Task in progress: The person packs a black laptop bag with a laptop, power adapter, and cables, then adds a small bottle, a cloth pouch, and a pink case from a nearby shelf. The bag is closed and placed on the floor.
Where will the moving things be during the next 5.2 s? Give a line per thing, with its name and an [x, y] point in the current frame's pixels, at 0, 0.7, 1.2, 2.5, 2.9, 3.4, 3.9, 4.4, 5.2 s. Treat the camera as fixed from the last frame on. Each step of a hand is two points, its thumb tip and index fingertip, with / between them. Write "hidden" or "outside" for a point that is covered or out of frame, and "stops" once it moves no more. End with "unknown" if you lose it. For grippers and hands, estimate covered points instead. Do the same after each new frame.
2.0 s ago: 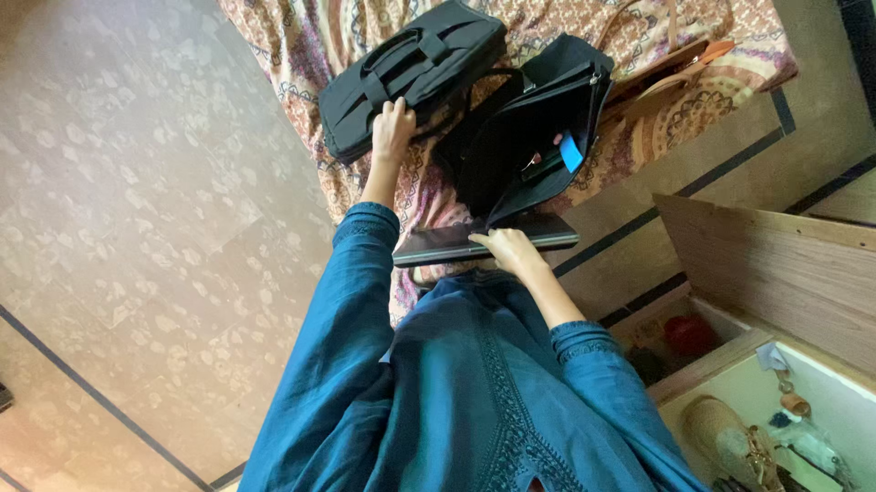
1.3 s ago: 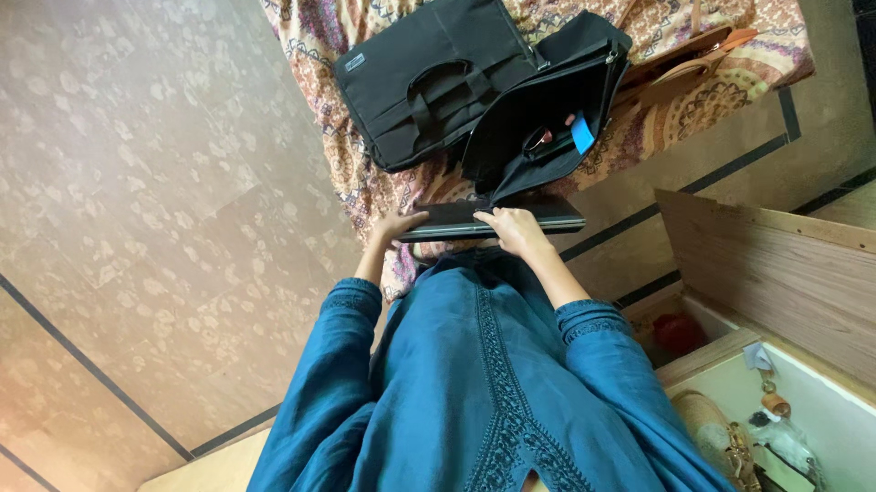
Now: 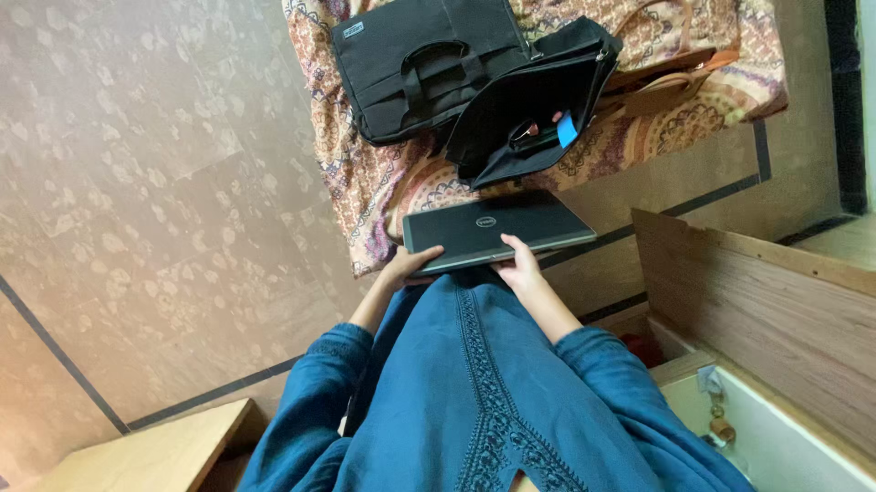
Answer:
grey Dell laptop: [495, 230] [615, 220] [537, 188] [605, 133] [578, 132] [577, 122] [567, 105] hidden hidden
black tote bag: [527, 107] [527, 107] [527, 107] [538, 75] [531, 97] [536, 106] [544, 93] [541, 94] [530, 106]
left hand: [442, 247]/[432, 249] [470, 222]/[475, 227] [418, 181]/[418, 175] [483, 143]/[476, 134] [493, 175]/[485, 165] [539, 110]/[541, 92] [545, 87]/[546, 77] [520, 127]/[518, 80] [498, 114]/[484, 101]
right hand: [505, 235]/[503, 237] [645, 245]/[641, 238] [568, 197]/[563, 196] [630, 125]/[626, 127] [570, 129]/[571, 131] [552, 130]/[549, 132] [531, 120]/[531, 121] [527, 105]/[516, 106] [585, 128]/[586, 130]

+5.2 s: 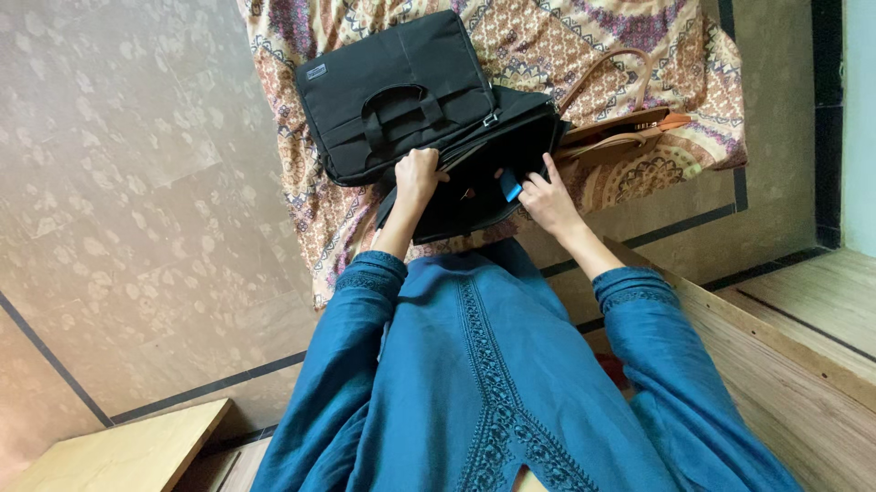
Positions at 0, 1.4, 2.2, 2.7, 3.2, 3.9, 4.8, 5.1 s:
black fabric laptop bag: [394, 96] [394, 96] [394, 96] [394, 96] [394, 96] [375, 74] [386, 120] [390, 126]
black tote bag: [476, 171] [457, 220] [459, 221] [452, 222] stops
left hand: [445, 176]/[432, 164] [424, 240]/[426, 222] [417, 258]/[420, 242] [399, 193]/[379, 175] [408, 193]/[404, 189] [359, 140]/[350, 131] [380, 229]/[374, 221] [375, 225]/[341, 185]
right hand: [527, 197]/[529, 198] [497, 265]/[496, 264] [503, 275]/[506, 268] [440, 175]/[433, 175] [443, 167]/[433, 164] [425, 133]/[406, 109] [416, 150]/[391, 90] [416, 152]/[392, 99]

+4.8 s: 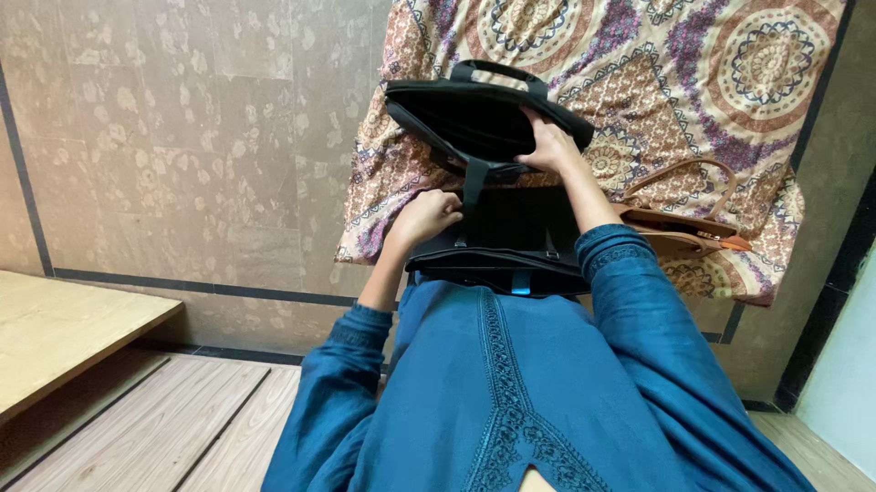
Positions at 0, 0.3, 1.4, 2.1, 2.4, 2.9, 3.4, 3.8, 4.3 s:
black fabric laptop bag: [486, 120] [485, 127] [486, 124] [496, 102] [497, 101] [495, 102] [491, 113] [487, 120] [473, 135]
black power adapter with cables: hidden hidden hidden hidden hidden hidden hidden [477, 115] [507, 104]
left hand: [458, 217]/[454, 207] [446, 210]/[434, 160] [472, 165]/[470, 167] [478, 155]/[472, 156] [479, 150]/[474, 151] [479, 149]/[474, 145] [479, 145]/[476, 144] [476, 152]/[474, 155] [472, 163]/[470, 168]
right hand: [517, 163]/[524, 100] [516, 164]/[519, 107] [490, 126]/[482, 99] [472, 119]/[474, 83] [474, 123]/[474, 85] [478, 112]/[471, 88] [488, 127]/[478, 94] [507, 133]/[499, 95] [532, 136]/[541, 96]

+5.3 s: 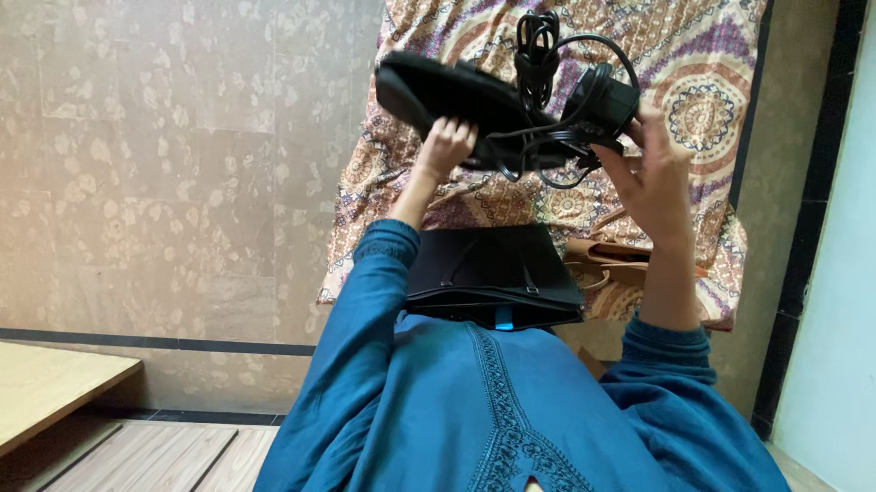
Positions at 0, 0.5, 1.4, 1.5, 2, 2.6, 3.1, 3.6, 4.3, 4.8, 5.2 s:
black fabric laptop bag: [458, 112] [435, 121] [424, 151] stops
black power adapter with cables: [575, 107] [553, 117] [511, 165] [513, 175] [515, 198] [502, 234] [500, 239] [514, 250] [606, 252] [624, 247] [624, 247]
left hand: [462, 136]/[468, 127] [429, 158]/[426, 162] [465, 158]/[467, 141] [480, 166]/[488, 156] [507, 207]/[496, 183] [507, 256]/[484, 219] [492, 255]/[485, 218] [514, 253]/[487, 217] [461, 309]/[461, 302] [465, 318]/[459, 316] [469, 319]/[462, 319]
right hand: [600, 139]/[621, 109] [564, 146]/[584, 116] [528, 195]/[533, 166] [530, 204]/[535, 175] [531, 217]/[535, 201] [505, 244]/[526, 231] [510, 243]/[507, 230] [510, 272]/[504, 252] [639, 251]/[574, 226] [646, 260]/[596, 218] [643, 259]/[596, 216]

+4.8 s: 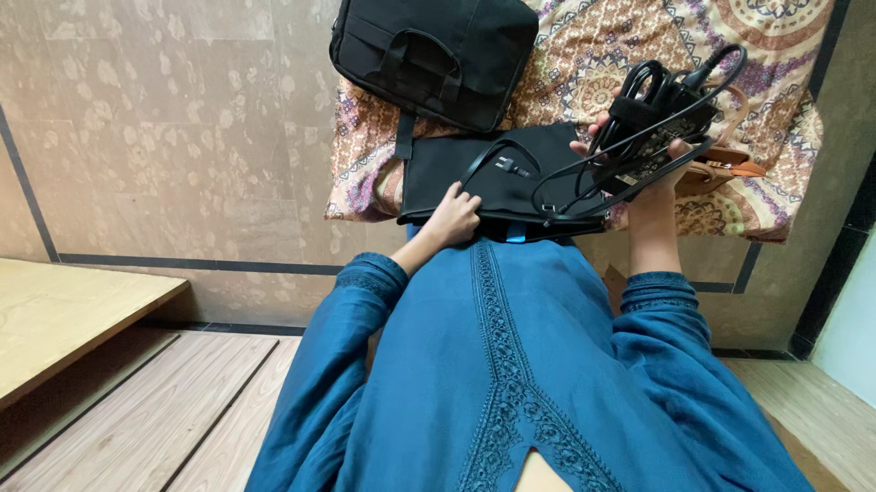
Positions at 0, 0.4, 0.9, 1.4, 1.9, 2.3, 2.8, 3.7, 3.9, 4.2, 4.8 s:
black tote bag: [500, 183] [501, 182] [505, 174] [507, 146] [502, 140] [503, 130] [502, 126] [499, 133] [499, 144] [499, 155] [499, 146]
black power adapter with cables: [654, 126] [653, 124] [672, 105] [730, 75] [715, 65] [732, 58] [770, 53] [708, 23] [689, 29] [655, 45] [534, 119]
left hand: [472, 227]/[466, 225] [478, 229]/[470, 230] [475, 198]/[469, 198] [484, 153]/[470, 144] [478, 124]/[484, 115] [489, 157]/[484, 95] [476, 122]/[477, 86] [489, 139]/[471, 81] [496, 154]/[478, 102] [499, 117]/[493, 105] [498, 109]/[495, 91]
right hand: [680, 139]/[622, 92] [676, 137]/[622, 88] [690, 124]/[636, 69] [759, 95]/[700, 27] [747, 86]/[692, 27] [772, 79]/[715, 3] [822, 80]/outside [734, 40]/outside [713, 41]/outside [656, 65]/[614, 19] [548, 140]/[542, 128]

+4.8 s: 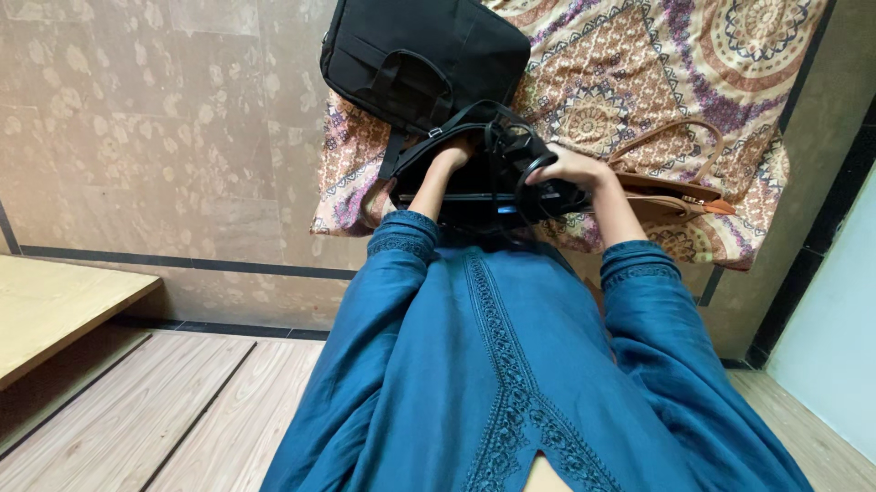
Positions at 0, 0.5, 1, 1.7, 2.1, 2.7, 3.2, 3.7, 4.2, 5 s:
black tote bag: [487, 178] [488, 174] [484, 170] [483, 158] [484, 157] [489, 164] [488, 164] [486, 163] [490, 162] [489, 155]
black power adapter with cables: [523, 157] [531, 149] [531, 142] [546, 123] [548, 130] [586, 89] [567, 69] [529, 84] [484, 122] [480, 134]
left hand: [487, 139]/[485, 119] [491, 140]/[465, 123] [479, 122]/[486, 135] [467, 152]/[484, 99] [472, 159]/[484, 97] [469, 160]/[480, 99] [468, 160]/[477, 99] [469, 159]/[474, 102] [470, 155]/[459, 102] [461, 152]/[457, 146]
right hand: [535, 179]/[529, 165] [531, 165]/[533, 144] [534, 161]/[534, 139] [543, 146]/[545, 132] [540, 149]/[546, 132] [587, 118]/[587, 109] [573, 95]/[569, 78] [523, 116]/[531, 69] [485, 139]/[482, 86] [492, 144]/[486, 107]

